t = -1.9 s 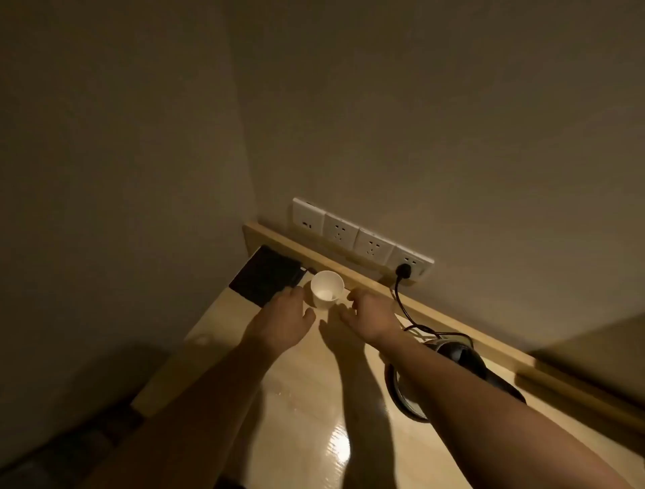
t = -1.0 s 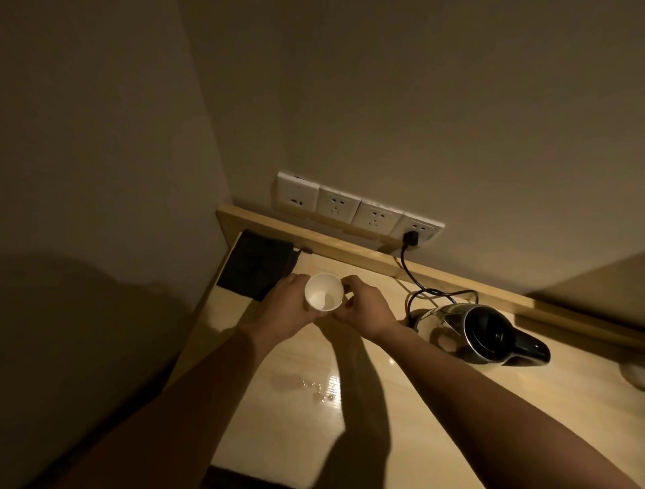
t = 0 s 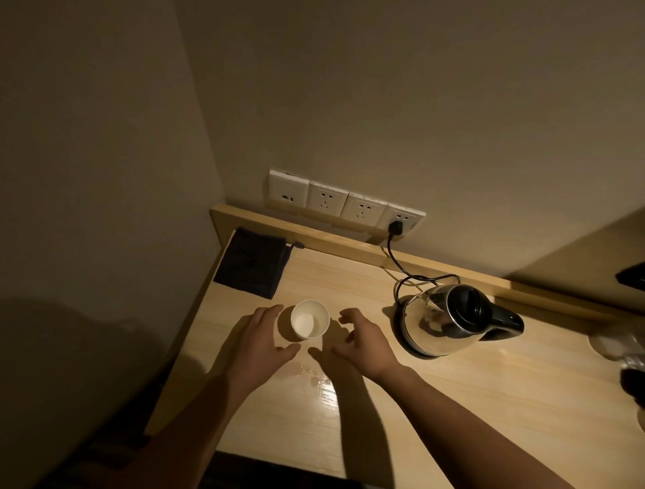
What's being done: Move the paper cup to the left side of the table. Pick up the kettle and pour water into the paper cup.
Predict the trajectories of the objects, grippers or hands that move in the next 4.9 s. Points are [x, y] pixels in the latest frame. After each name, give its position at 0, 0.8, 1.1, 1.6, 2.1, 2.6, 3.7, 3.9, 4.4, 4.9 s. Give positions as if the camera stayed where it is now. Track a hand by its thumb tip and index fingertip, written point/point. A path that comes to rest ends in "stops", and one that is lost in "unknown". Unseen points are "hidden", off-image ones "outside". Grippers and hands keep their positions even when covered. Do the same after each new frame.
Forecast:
steel electric kettle: [450, 320] [450, 320] [454, 319] [447, 319] [417, 335] [372, 342] [379, 343] [381, 341] [384, 336] [386, 331]
left hand: [300, 345]/[279, 303] [465, 352]/[431, 319] [479, 340]/[452, 315] [469, 336]/[432, 311] [437, 361]/[420, 342] [384, 363]/[360, 341] [376, 354]/[363, 343] [376, 351]/[362, 340] stops
right hand: [329, 346]/[342, 312] [496, 318]/[489, 287] [490, 327]/[481, 295] [479, 328]/[486, 295] [444, 344]/[441, 305] [387, 344]/[381, 305] [370, 331]/[368, 297] [369, 328]/[368, 296] [363, 322]/[363, 294] [357, 318]/[361, 291]

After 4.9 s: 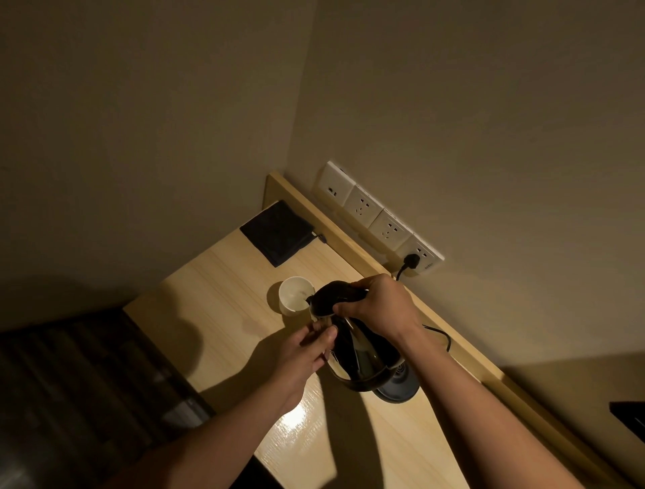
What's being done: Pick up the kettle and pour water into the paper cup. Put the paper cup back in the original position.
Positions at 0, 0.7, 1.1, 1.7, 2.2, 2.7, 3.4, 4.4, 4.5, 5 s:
white paper cup: [295, 295] [295, 295] [295, 295] [295, 295] [295, 295] [295, 295] [295, 295] [295, 296] [295, 297] [329, 262]
steel electric kettle: [355, 336] [355, 336] [344, 329] [385, 332] [414, 356] [413, 358] [416, 366] [426, 369] stops
left hand: [336, 334]/[333, 327] [336, 335]/[333, 327] [339, 335]/[332, 319] [393, 361]/[381, 319] [433, 381]/[419, 360] [435, 385]/[409, 370] [383, 378]/[367, 331] [290, 310]/[291, 279] [290, 311]/[291, 280] [323, 275]/[325, 248]
right hand: [333, 303]/[350, 287] [334, 303]/[350, 285] [344, 312]/[355, 287] [412, 353]/[429, 323] [450, 380]/[467, 352] [447, 384]/[465, 357] [449, 389]/[470, 370] [288, 308]/[307, 290] [289, 309]/[308, 290] [327, 273]/[341, 258]

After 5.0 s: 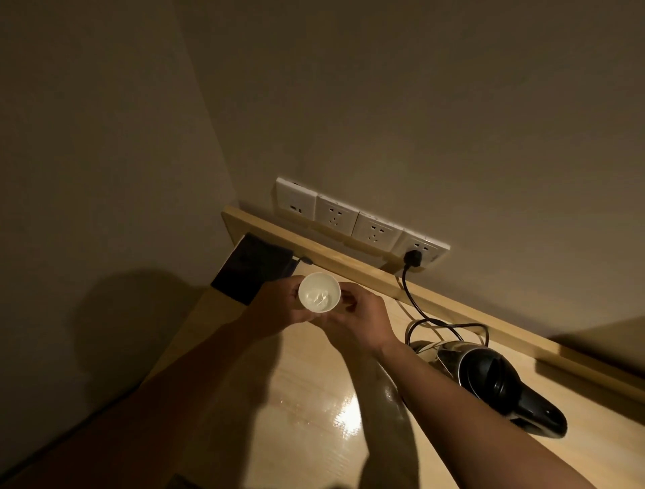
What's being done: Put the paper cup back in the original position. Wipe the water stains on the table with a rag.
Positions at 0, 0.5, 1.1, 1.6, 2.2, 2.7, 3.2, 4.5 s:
white paper cup: [319, 293] [322, 274] stops
dark blue-grey rag: [253, 267] [253, 267] [253, 267] [256, 270] [254, 274] [219, 336] [180, 411] [290, 342]
left hand: [316, 315]/[309, 280] [317, 293]/[311, 262] [267, 300]/[260, 277] [277, 285]/[278, 253] [278, 296]/[279, 260] [244, 364]/[243, 318] [210, 461]/[206, 388] [270, 353]/[274, 315]
right hand: [319, 313]/[331, 285] [321, 292]/[330, 266] [297, 376]/[329, 335] [270, 450]/[332, 398] [273, 448]/[334, 399] [270, 452]/[331, 400] [269, 455]/[330, 402] [274, 449]/[333, 399]

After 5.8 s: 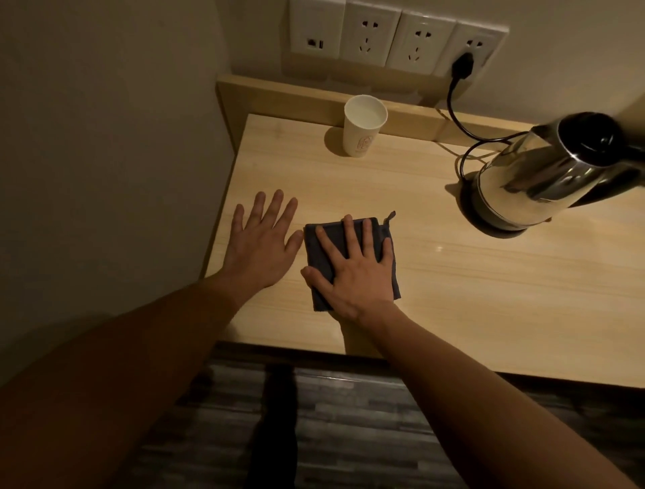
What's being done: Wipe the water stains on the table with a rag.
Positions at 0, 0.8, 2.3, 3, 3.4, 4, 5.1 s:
dark blue-grey rag: [351, 263] [404, 351] [410, 238] [409, 327] [474, 281] [430, 199] [505, 398]
left hand: [299, 229]/[290, 197] [344, 250]/[325, 216] [343, 249]/[325, 216] [348, 252]/[326, 217] [349, 253]/[326, 217] [347, 255]/[327, 220] [434, 296]/[418, 256]
right hand: [308, 263]/[323, 224] [421, 304]/[388, 299] [384, 247]/[389, 212] [394, 341]/[393, 307] [498, 254]/[464, 255] [408, 207]/[412, 181] [511, 377]/[479, 381]

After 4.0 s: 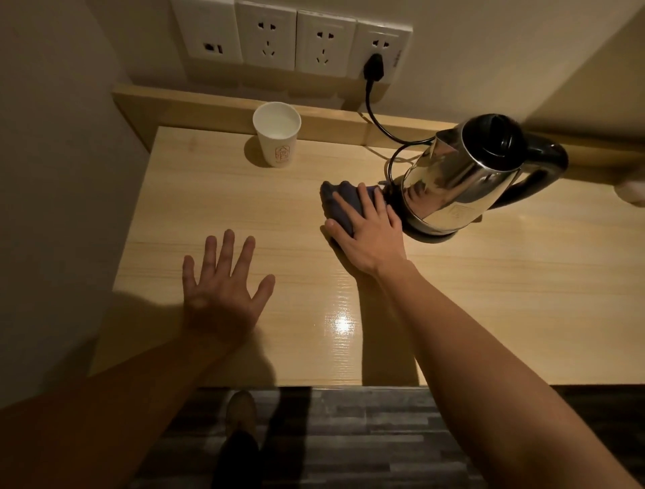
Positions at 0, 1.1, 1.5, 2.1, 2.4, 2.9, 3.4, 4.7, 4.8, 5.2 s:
dark blue-grey rag: [354, 209] [423, 421] [469, 247] [451, 283] [448, 317] [447, 385] [503, 240] [484, 368] [466, 374] [301, 324]
left hand: [269, 275]/[247, 238] [359, 312]/[344, 270] [359, 312]/[343, 272] [361, 312]/[346, 270] [360, 312]/[346, 270] [360, 312]/[345, 270] [360, 312]/[345, 269] [361, 315]/[344, 272] [360, 314]/[346, 275] [295, 258]/[295, 288]
right hand: [330, 219]/[337, 190] [424, 400]/[401, 402] [460, 257]/[457, 233] [430, 301]/[428, 268] [430, 343]/[426, 305] [451, 400]/[436, 374] [492, 237]/[488, 228] [489, 355]/[466, 348] [488, 348]/[448, 343] [357, 269]/[288, 278]

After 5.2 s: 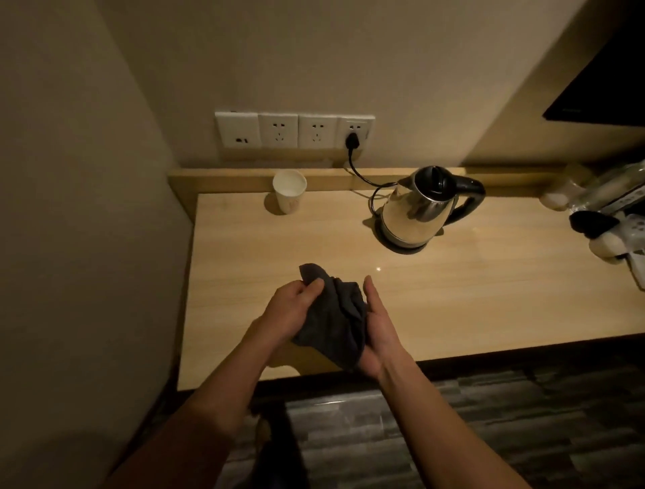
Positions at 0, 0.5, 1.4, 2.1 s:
dark blue-grey rag: [331, 317] [254, 275] [233, 211] [230, 210]
left hand: [321, 274]/[321, 295] [220, 251]/[221, 259] [208, 196]/[202, 197] [225, 216]/[212, 199]
right hand: [362, 276]/[318, 287] [274, 247]/[261, 249] [248, 192]/[252, 197] [233, 217]/[248, 194]

